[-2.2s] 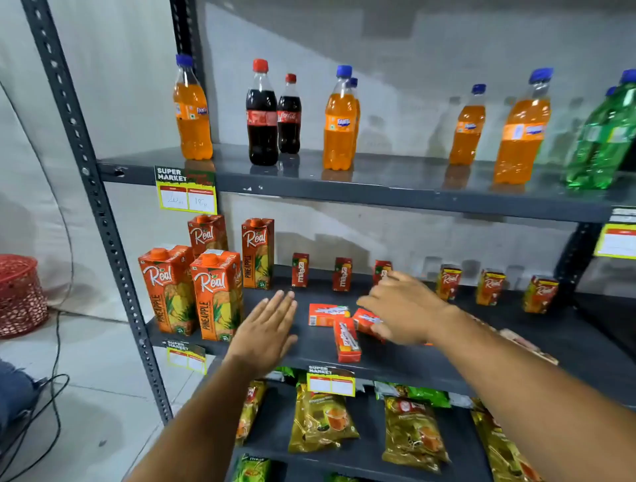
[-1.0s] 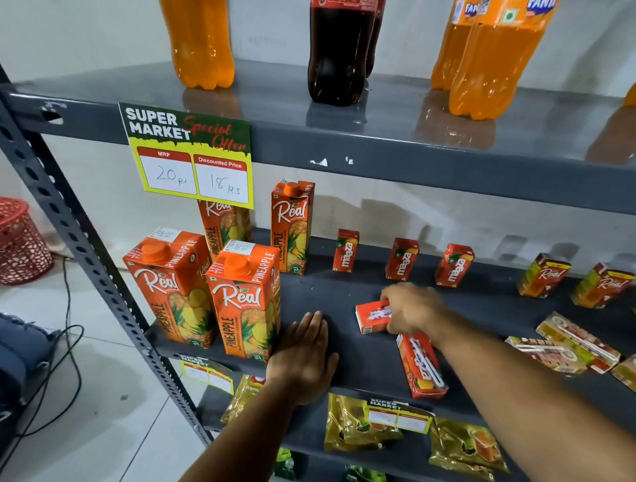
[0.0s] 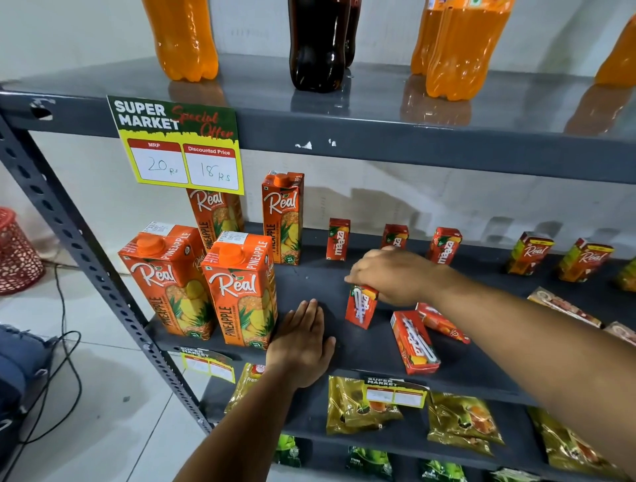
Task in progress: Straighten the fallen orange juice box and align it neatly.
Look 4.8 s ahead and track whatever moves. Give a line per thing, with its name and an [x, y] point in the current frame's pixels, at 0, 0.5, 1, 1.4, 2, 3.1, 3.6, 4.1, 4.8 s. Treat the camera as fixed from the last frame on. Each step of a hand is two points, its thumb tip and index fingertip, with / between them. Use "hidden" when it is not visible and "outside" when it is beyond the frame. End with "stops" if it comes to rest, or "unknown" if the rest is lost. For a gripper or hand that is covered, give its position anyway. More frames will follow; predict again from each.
small orange Maaza juice box: [414, 341] [414, 341] [414, 341] [414, 336] [420, 320] stops
small orange Maaza juice box: [442, 323] [442, 323] [442, 323] [442, 323] [442, 323] [442, 323] [453, 321] [467, 322] [471, 317]
right hand: [369, 292]/[344, 275] [337, 284]/[374, 292] [405, 335]/[428, 335] [406, 356]/[424, 346] [412, 293]/[403, 288] [418, 269]/[438, 269] [458, 337]/[463, 314] [477, 308]/[449, 299] [478, 314]/[462, 278]

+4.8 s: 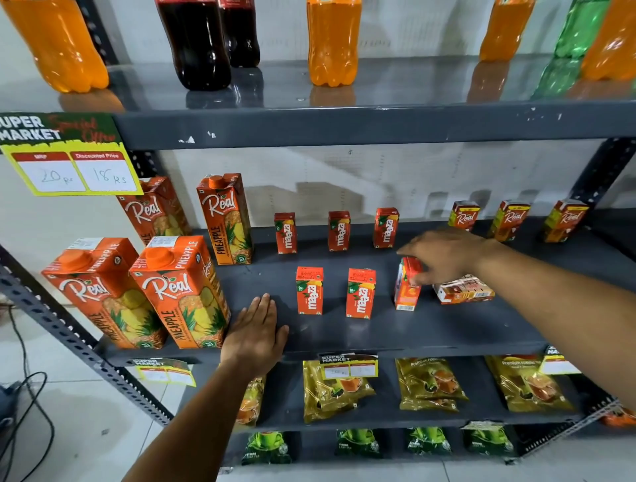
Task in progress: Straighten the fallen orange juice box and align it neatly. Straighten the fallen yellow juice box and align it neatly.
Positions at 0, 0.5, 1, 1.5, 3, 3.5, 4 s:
small yellow Real juice box: [464, 290] [464, 290] [464, 290] [464, 290] [487, 284] [491, 281] [488, 277]
left hand: [286, 323]/[271, 295] [286, 323]/[271, 299] [464, 335]/[443, 303] [473, 333]/[439, 312] [472, 325]/[441, 298] [478, 326]/[439, 299] [478, 327]/[438, 299]
right hand: [410, 281]/[396, 250] [393, 255]/[409, 235] [505, 287]/[489, 265] [490, 286]/[469, 265] [475, 272]/[496, 256] [499, 273]/[476, 252] [524, 253]/[488, 226]

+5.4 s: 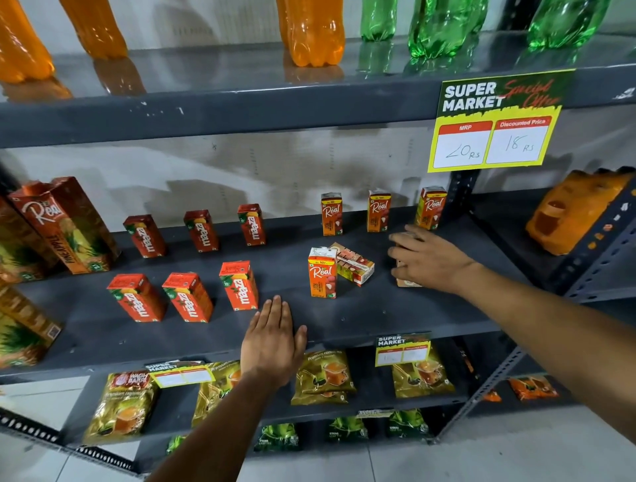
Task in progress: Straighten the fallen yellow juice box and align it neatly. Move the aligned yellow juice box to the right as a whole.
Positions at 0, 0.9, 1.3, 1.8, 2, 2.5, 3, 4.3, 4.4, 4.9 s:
small yellow Real juice box: [352, 263] [352, 263] [352, 263] [352, 266] [354, 264] [362, 260] [358, 259] [370, 269] stops
small yellow Real juice box: [407, 275] [418, 267] [413, 267] [406, 257] [406, 257] [406, 257] [406, 257] [406, 257] [406, 257] [424, 261]
left hand: [302, 324]/[282, 300] [302, 325]/[282, 300] [302, 323]/[283, 298] [302, 322]/[283, 296] [302, 322]/[284, 294] [302, 322]/[283, 295] [302, 322]/[282, 295] [303, 324]/[283, 298] [304, 323]/[283, 297] [335, 298]/[316, 271]
right hand: [428, 267]/[407, 270] [409, 258]/[433, 250] [386, 255]/[406, 232] [346, 268]/[347, 253] [351, 267]/[351, 247] [349, 277]/[374, 253] [356, 281]/[370, 260] [349, 245]/[376, 231] [358, 230]/[377, 209] [434, 283]/[439, 246]

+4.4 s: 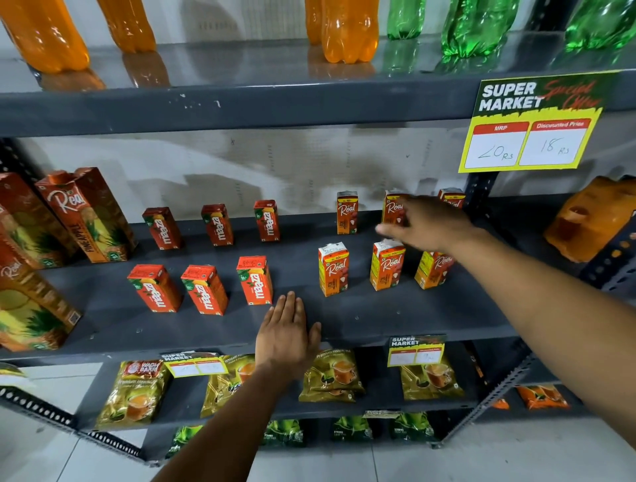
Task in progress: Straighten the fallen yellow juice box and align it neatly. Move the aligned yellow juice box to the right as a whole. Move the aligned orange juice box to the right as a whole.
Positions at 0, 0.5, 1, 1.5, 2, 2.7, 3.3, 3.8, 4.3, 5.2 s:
small orange Maaza juice box: [154, 287] [154, 287] [154, 287] [154, 287] [154, 287] [154, 287] [154, 287] [156, 287] [187, 289] [159, 316]
small orange Maaza juice box: [204, 289] [204, 289] [204, 289] [204, 289] [204, 289] [204, 289] [204, 289] [204, 289] [206, 288] [180, 315]
small orange Maaza juice box: [254, 280] [254, 280] [254, 280] [254, 280] [254, 280] [254, 280] [254, 280] [258, 280] [232, 284] [210, 311]
small yellow Real juice box: [333, 268] [335, 268] [364, 265] [380, 270] [429, 294] [427, 296] [432, 299] stops
small yellow Real juice box: [387, 264] [387, 264] [389, 264] [407, 272] [460, 296] [458, 298] [464, 298] [464, 298] hidden hidden
small yellow Real juice box: [433, 268] [443, 263] [420, 256] [437, 265] [493, 292] [488, 295] [493, 299] [493, 299] hidden hidden
left hand: [318, 320]/[297, 293] [349, 297]/[330, 269] [374, 293]/[363, 270] [397, 298]/[385, 273] [448, 321]/[426, 296] [450, 327]/[419, 288] [245, 345]/[197, 309] [169, 314]/[159, 281] [194, 311]/[194, 286] [171, 349]/[166, 312]
right hand: [376, 229]/[395, 209] [450, 286]/[455, 249] [407, 282]/[405, 264] [422, 298]/[418, 270] [468, 324]/[461, 295] [467, 331]/[461, 298] [445, 388]/[438, 372] [257, 316]/[275, 263] [223, 317]/[226, 286] [192, 347]/[195, 317]

